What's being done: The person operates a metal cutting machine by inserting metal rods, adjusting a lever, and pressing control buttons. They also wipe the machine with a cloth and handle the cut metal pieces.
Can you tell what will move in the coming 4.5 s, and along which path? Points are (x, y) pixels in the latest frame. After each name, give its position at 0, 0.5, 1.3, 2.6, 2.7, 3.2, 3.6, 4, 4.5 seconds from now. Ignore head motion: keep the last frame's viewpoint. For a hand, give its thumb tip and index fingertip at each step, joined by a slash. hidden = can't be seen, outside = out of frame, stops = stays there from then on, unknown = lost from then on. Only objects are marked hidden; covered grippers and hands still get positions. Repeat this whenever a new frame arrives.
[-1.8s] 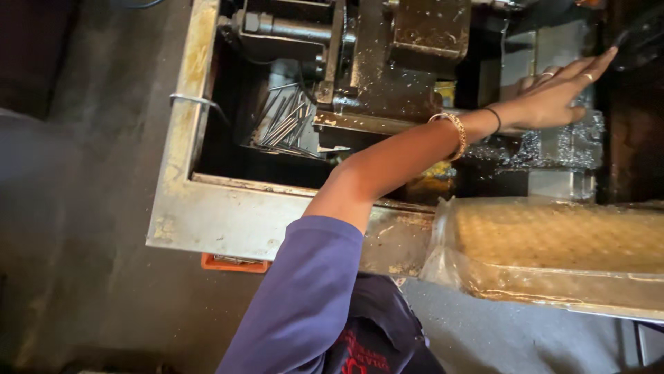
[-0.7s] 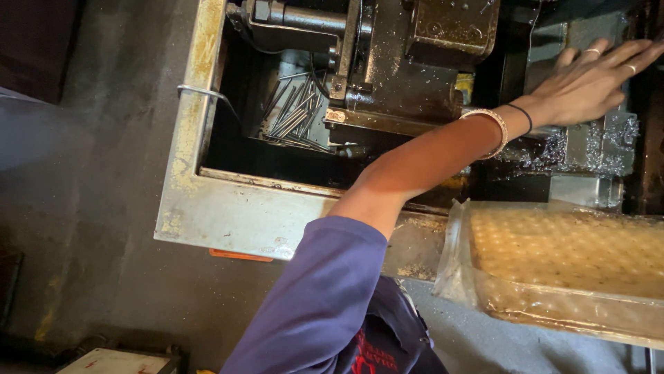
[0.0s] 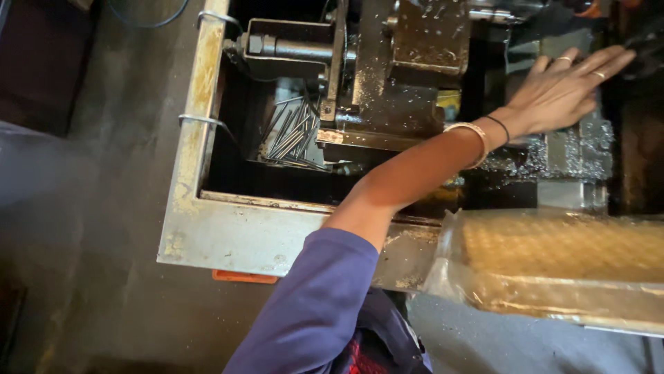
yellowed plastic machine cover: hidden hidden (629, 239) (556, 177) (556, 177) hidden hidden hidden hidden
left hand: (592, 97)/(647, 35) (522, 38)/(546, 9) (540, 2)/outside outside outside outside outside outside outside

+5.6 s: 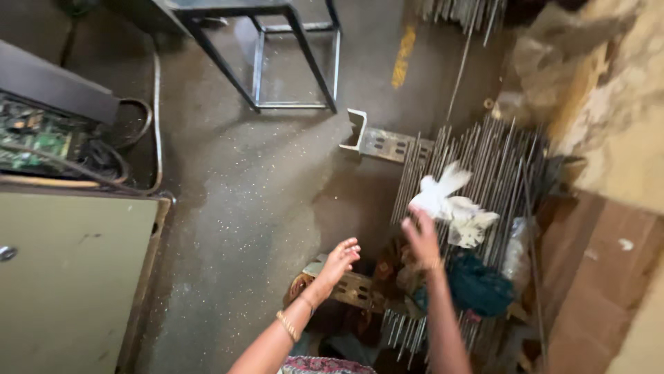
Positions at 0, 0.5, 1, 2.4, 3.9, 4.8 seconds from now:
white patterned cloth: (452, 206) (319, 255) (158, 218) outside outside outside
left hand: (355, 251)/(356, 238) (305, 232)/(316, 214) (115, 248)/(119, 216) outside outside outside
right hand: (402, 218)/(410, 201) (294, 255)/(293, 243) (94, 228)/(104, 215) outside outside outside

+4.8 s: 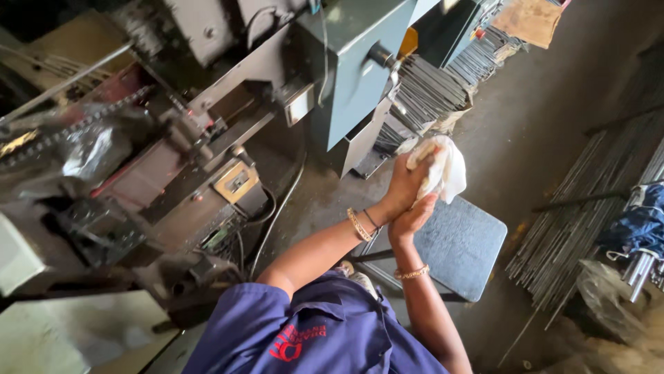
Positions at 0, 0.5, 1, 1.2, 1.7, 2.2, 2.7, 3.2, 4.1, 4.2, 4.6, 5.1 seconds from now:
white patterned cloth: (440, 166) outside (402, 36) (383, 47) (297, 93) (317, 163) (332, 155) stops
left hand: (431, 156)/(438, 156) outside outside outside outside outside (483, 51)/(483, 44) (480, 27)/(481, 17) (461, 39)/(470, 22) stops
right hand: (434, 194)/(436, 167) (540, 16)/outside outside outside outside outside (480, 52)/(475, 49) (474, 67)/(469, 66) (475, 41)/(471, 35) (475, 39)/(473, 33) stops

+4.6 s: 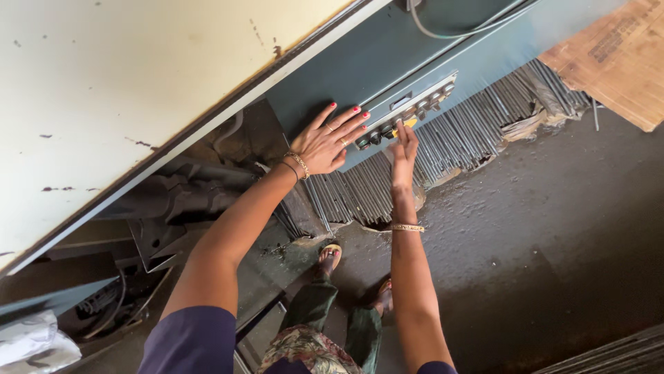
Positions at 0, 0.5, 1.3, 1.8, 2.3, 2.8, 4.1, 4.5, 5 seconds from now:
right hand: (387, 142)/(406, 123) (388, 140)/(406, 121) (388, 138)/(402, 119) (389, 138)/(401, 127) (385, 139)/(398, 125) (395, 136)/(401, 126) (349, 157)/(371, 133) (359, 165)/(363, 146) (295, 219)/(292, 216)

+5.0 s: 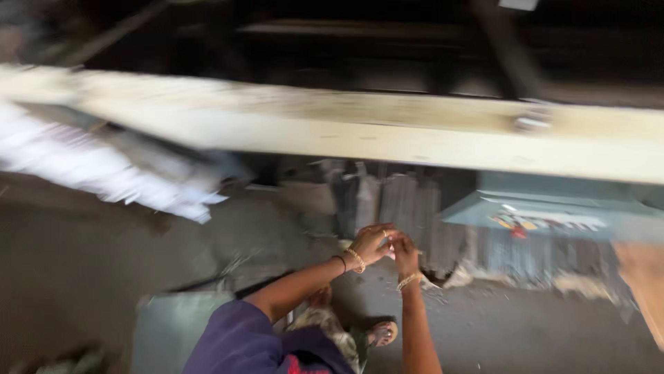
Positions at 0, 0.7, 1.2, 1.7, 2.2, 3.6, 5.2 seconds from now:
white patterned cloth: (99, 166) (187, 81) (223, 194) (210, 187) (131, 143) outside outside
left hand: (393, 246)/(398, 233) (73, 119)/(55, 106) (175, 198)/(184, 190) (181, 182)/(192, 175) (88, 139)/(106, 136) outside outside
right hand: (394, 234)/(390, 230) (227, 174)/(220, 165) (156, 188)/(142, 166) (137, 173)/(129, 169) outside outside unknown

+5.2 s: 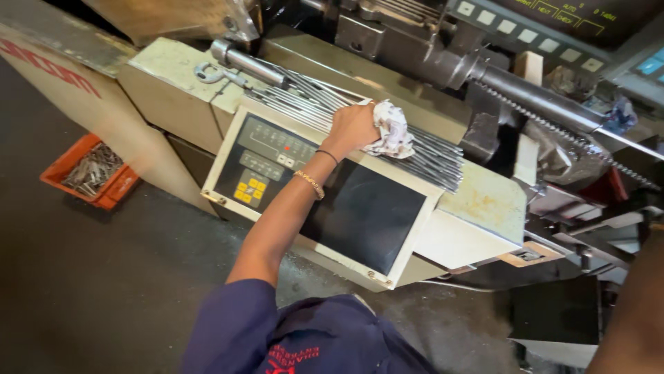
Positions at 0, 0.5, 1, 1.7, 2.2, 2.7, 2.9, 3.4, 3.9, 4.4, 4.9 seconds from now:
white patterned cloth: (388, 130) (308, 84) (315, 90) (321, 94) (318, 96) (317, 95) (316, 95) (318, 95) (483, 244) outside outside
left hand: (382, 125)/(371, 113) (300, 82)/(291, 53) (300, 85)/(298, 75) (307, 89)/(304, 80) (304, 93)/(302, 81) (304, 92)/(303, 77) (303, 93)/(302, 78) (308, 91)/(306, 70) (493, 270)/(511, 242) (553, 370)/(566, 355) outside

